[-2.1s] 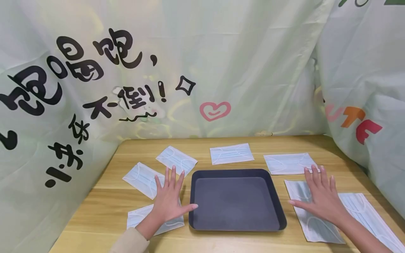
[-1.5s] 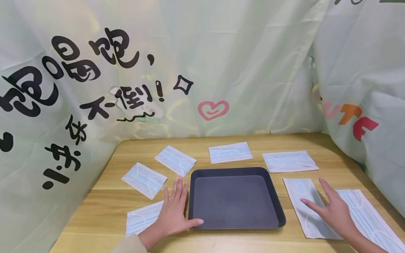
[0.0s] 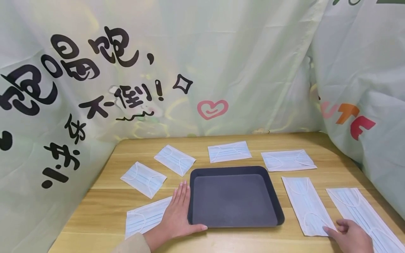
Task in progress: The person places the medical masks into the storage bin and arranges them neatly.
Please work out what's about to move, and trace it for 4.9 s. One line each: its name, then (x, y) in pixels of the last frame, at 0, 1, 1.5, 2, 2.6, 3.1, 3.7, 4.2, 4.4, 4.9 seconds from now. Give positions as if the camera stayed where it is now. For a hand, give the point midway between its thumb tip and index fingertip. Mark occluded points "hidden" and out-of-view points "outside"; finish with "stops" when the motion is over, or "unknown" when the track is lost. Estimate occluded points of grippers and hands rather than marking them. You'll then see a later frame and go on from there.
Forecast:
light blue medical mask: (308, 205) (308, 203) (308, 202) (309, 197) (312, 190) (315, 181) (302, 177) (281, 179) (271, 181) (251, 188)

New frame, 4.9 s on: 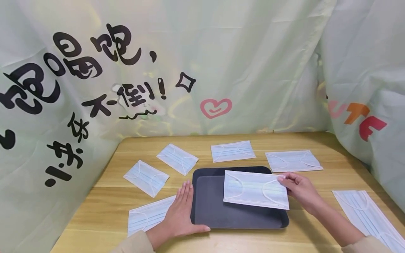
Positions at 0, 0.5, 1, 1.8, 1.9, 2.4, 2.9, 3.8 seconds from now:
light blue medical mask: (255, 189) (241, 192) (237, 195) (235, 197) stops
right hand: (280, 179) (264, 181) (258, 183) (257, 186) (258, 186) (263, 174) (288, 175) (319, 191)

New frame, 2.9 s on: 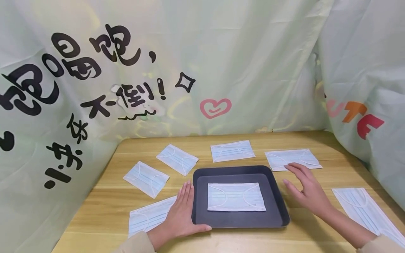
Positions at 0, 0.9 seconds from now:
right hand: (288, 174) (319, 189)

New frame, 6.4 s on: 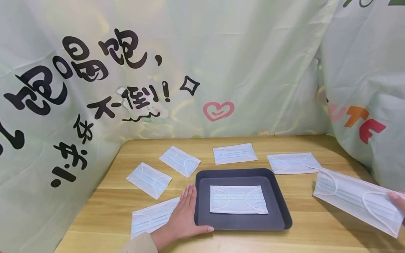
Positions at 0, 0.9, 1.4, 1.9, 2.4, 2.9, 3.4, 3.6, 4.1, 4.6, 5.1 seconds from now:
light blue medical mask: (358, 200) hidden hidden (284, 186) (262, 188) (246, 192) (238, 196) stops

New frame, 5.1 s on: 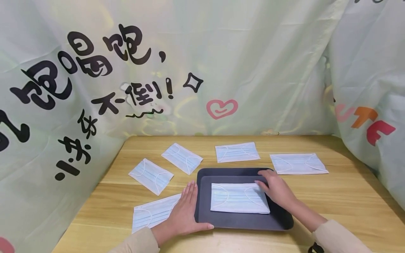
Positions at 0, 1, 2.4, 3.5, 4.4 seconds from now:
right hand: (262, 179) (291, 162) (317, 161) (328, 165) (326, 167)

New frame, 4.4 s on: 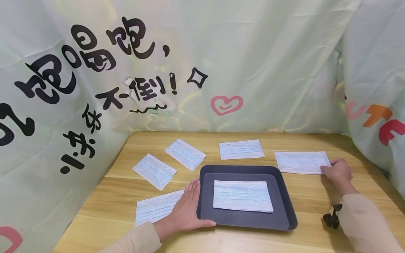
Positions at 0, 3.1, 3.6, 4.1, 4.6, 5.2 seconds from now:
light blue medical mask: (303, 162) hidden (290, 174) (273, 179) (260, 184) (243, 189)

